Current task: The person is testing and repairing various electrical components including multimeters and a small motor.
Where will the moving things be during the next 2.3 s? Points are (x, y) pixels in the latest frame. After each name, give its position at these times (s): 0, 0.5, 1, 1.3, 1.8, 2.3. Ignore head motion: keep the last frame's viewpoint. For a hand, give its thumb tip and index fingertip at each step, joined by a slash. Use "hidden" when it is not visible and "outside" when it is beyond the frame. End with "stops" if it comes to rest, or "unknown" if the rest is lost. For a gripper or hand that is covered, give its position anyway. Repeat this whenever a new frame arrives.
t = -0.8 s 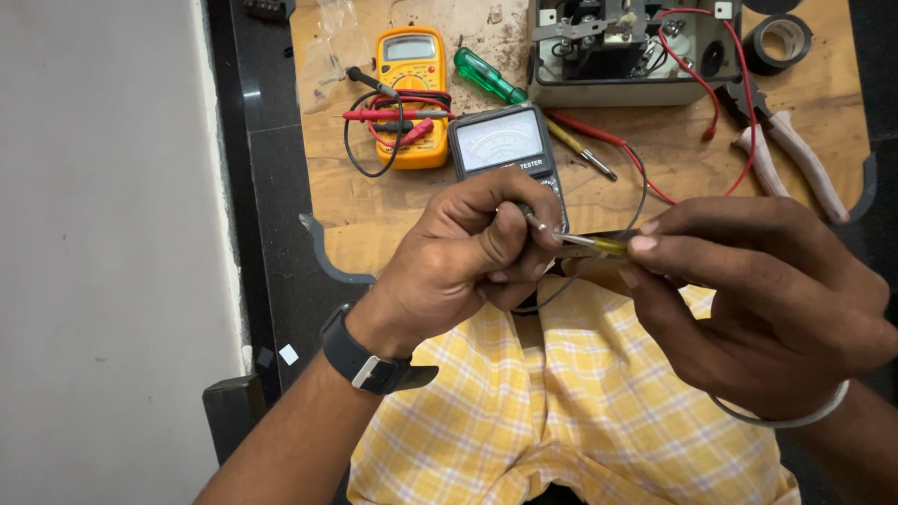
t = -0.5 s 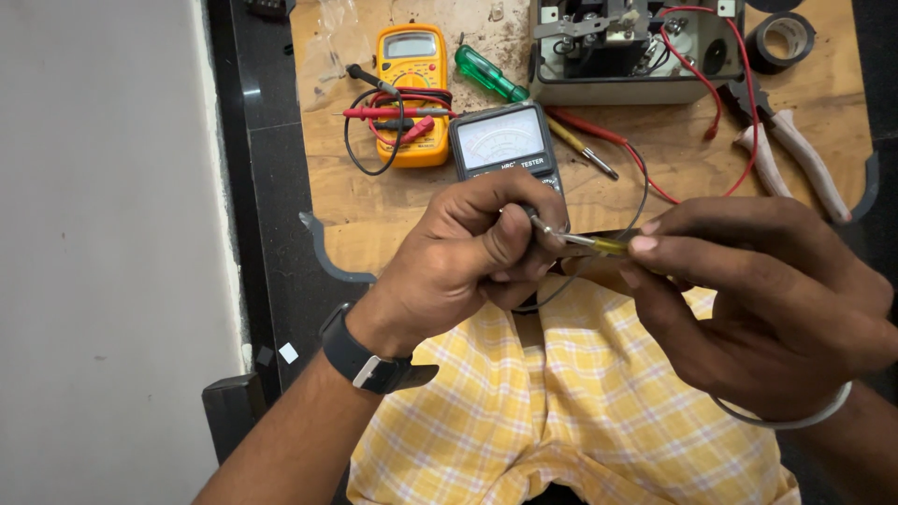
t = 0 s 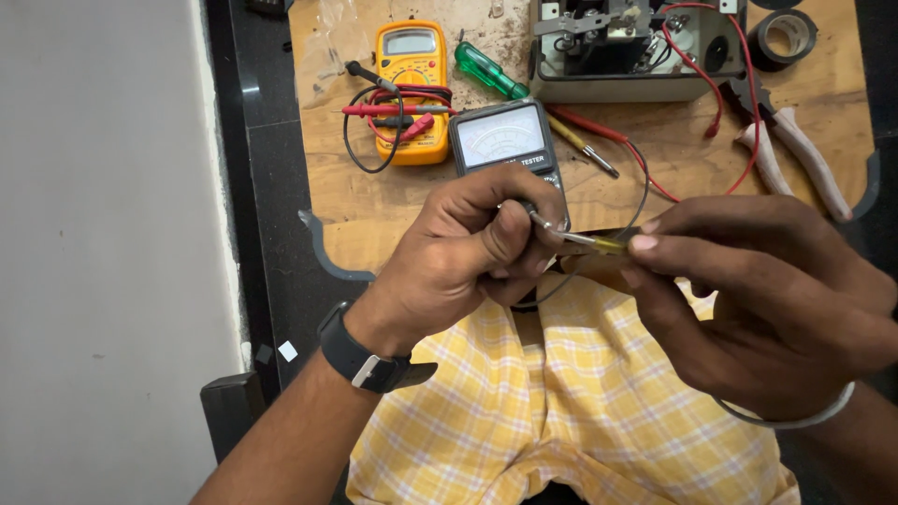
yellow-handled screwdriver: (609, 245) (605, 239) (590, 237) (588, 243) (585, 245) (580, 242)
black test lead with metal tip: (535, 215) (535, 215) (516, 216) stops
left hand: (507, 211)/(542, 246) (513, 213)/(545, 228) (509, 214)/(512, 216) (507, 220)/(510, 217) (488, 229)/(497, 226) (506, 214)/(499, 225)
right hand: (623, 262)/(644, 238) (621, 257)/(643, 230) (614, 260)/(632, 233) (611, 264)/(623, 247) (631, 258)/(617, 258) (620, 265)/(606, 254)

